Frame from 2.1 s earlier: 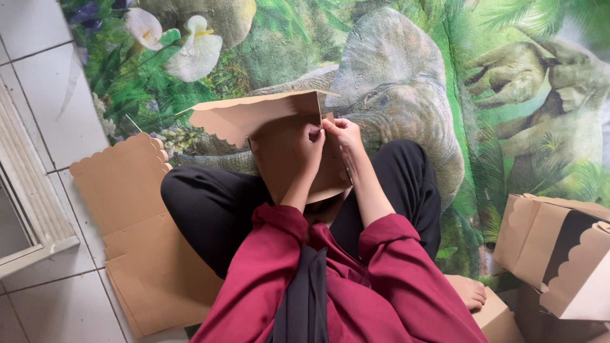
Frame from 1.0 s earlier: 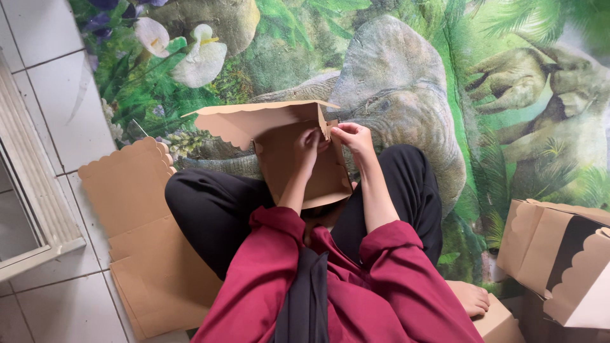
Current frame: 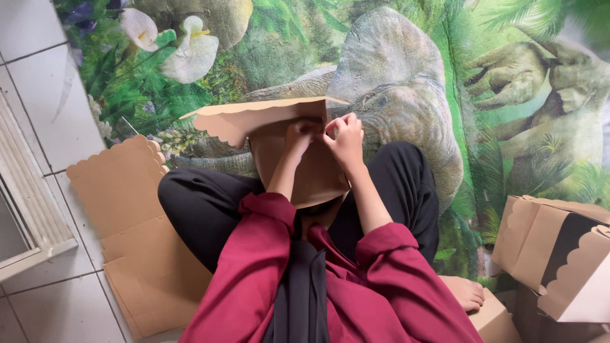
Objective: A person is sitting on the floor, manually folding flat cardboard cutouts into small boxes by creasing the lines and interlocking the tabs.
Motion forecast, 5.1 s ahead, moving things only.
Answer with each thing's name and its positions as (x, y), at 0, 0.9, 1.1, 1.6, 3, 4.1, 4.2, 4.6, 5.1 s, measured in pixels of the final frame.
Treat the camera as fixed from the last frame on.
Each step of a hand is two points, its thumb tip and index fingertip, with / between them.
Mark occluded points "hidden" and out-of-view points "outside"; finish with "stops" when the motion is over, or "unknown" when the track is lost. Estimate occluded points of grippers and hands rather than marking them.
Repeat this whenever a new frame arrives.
brown cardboard box with scalloped lid: (286, 148) (290, 145) (293, 144) (304, 136) (297, 139) (295, 120) (296, 119) (283, 127) (281, 158)
left hand: (316, 129)/(318, 124) (322, 128)/(321, 129) (322, 128)/(322, 128) (323, 127)/(322, 128) (185, 208)/(185, 204) (184, 209)/(185, 205) (184, 208)/(185, 204) (184, 207)/(185, 204) (170, 193)/(178, 189)
right hand: (323, 136)/(330, 132) (325, 125)/(334, 120) (325, 121)/(331, 116) (334, 121)/(336, 119) (322, 134)/(332, 135) (327, 126)/(329, 131) (324, 124)/(326, 130) (299, 135)/(314, 113) (323, 131)/(310, 118)

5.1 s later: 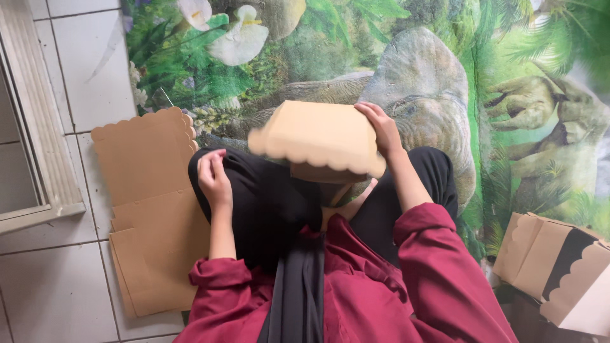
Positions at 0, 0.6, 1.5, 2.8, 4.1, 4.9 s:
brown cardboard box with scalloped lid: (320, 139) (326, 138) (349, 138) (346, 142) stops
left hand: (215, 154)/(223, 152) (295, 162)/(288, 162) (338, 178)/(338, 184) (338, 183)/(339, 183) (344, 181)/(343, 180) (342, 184)/(338, 185)
right hand: (365, 118)/(355, 105) (418, 135)/(433, 114) (356, 191)/(362, 185) (357, 178)/(365, 183) (352, 182)/(357, 180) (348, 182)/(348, 179)

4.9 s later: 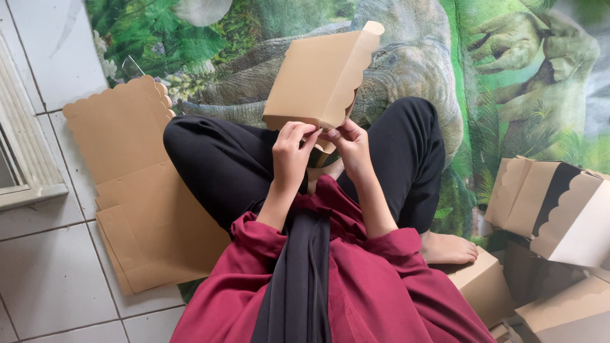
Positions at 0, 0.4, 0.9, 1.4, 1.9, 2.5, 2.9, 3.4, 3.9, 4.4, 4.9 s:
brown cardboard box with scalloped lid: (319, 84) (319, 83) (318, 81) (314, 79) (313, 84) (307, 84) (303, 84) (312, 79) (310, 83) stops
left hand: (319, 129)/(314, 130) (320, 128)/(314, 128) (324, 131)/(319, 129) (323, 144)/(313, 142) (326, 127)/(317, 126) (319, 125)/(313, 126) (304, 145)/(284, 134) (310, 124)/(305, 122) (302, 123)/(299, 124) (304, 125)/(300, 123) (308, 126)/(305, 124)
right hand: (325, 128)/(326, 125) (326, 130)/(330, 125) (326, 130)/(336, 126) (323, 125)/(331, 123) (322, 135)/(326, 133) (316, 134)/(321, 134) (311, 133)/(316, 132) (312, 123)/(318, 123) (311, 128)/(318, 129) stops

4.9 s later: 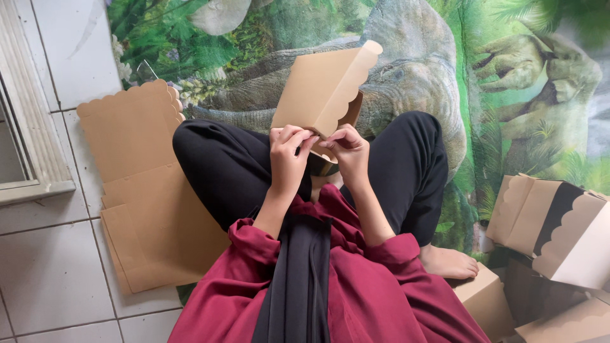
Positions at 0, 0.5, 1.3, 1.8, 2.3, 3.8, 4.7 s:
brown cardboard box with scalloped lid: (321, 97) (323, 98) (329, 97) (331, 97) (342, 107) (336, 102) (326, 91)
left hand: (318, 136)/(314, 134) (315, 141)/(312, 139) (326, 140)/(326, 138) (319, 132)/(321, 130) (316, 134)/(320, 131) (315, 129)/(309, 130) (312, 125)/(312, 124)
right hand: (319, 141)/(329, 142) (320, 140)/(324, 140) (335, 134)/(339, 140) (323, 136)/(332, 139) (320, 142)/(331, 147) (320, 137)/(322, 136) (314, 136)/(319, 137)

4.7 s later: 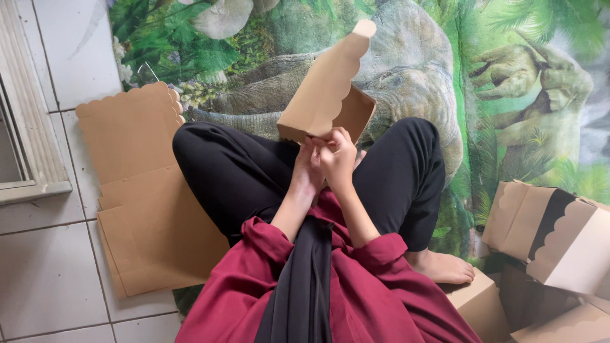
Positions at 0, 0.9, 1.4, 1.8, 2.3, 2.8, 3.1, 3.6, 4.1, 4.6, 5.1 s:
brown cardboard box with scalloped lid: (327, 95) (313, 97) (297, 101) (293, 103) (292, 106) (299, 103) (300, 105) (301, 103) stops
left hand: (313, 129)/(313, 128) (237, 65)/(266, 68) (318, 126)/(310, 117) (317, 135)/(309, 130) (315, 133)/(305, 139) (315, 137)/(308, 138) (319, 140)/(312, 142) (321, 139)/(316, 140) (318, 140)/(314, 140) (324, 140)/(319, 139) (326, 141)/(321, 140)
right hand: (315, 140)/(319, 141) (379, 92)/(377, 79) (324, 143)/(330, 127) (327, 135)/(324, 125) (327, 131)/(326, 130) (331, 135)/(334, 132) (328, 141)/(330, 138) (330, 139)/(332, 137) (327, 140)/(329, 140) (332, 138)/(334, 138) (336, 139)/(336, 139)

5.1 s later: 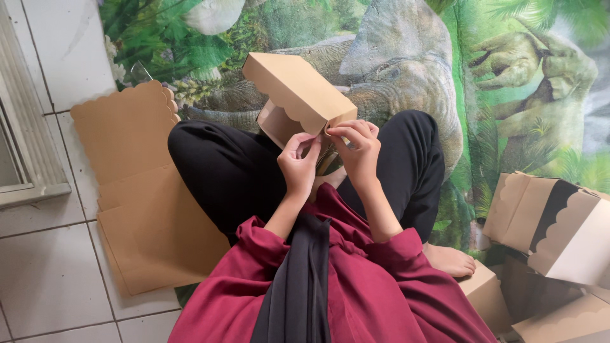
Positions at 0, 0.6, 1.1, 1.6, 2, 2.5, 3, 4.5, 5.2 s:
brown cardboard box with scalloped lid: (298, 100) (297, 100) (297, 100) (298, 98) (306, 95) (310, 97) (314, 95) (314, 100) (307, 91)
left hand: (321, 138)/(317, 137) (317, 139)/(313, 141) (318, 139)/(314, 141) (321, 134)/(316, 136) (322, 139)/(315, 143) (326, 141)/(318, 144) (324, 142)/(320, 144) (282, 121)/(261, 104) (281, 122)/(261, 105)
right hand: (331, 135)/(331, 135) (323, 145)/(323, 137) (325, 137)/(324, 138) (328, 146)/(328, 138) (328, 137)/(323, 140) (328, 139)/(329, 145) (327, 138)/(326, 143) (323, 149)/(338, 117) (321, 131)/(334, 105)

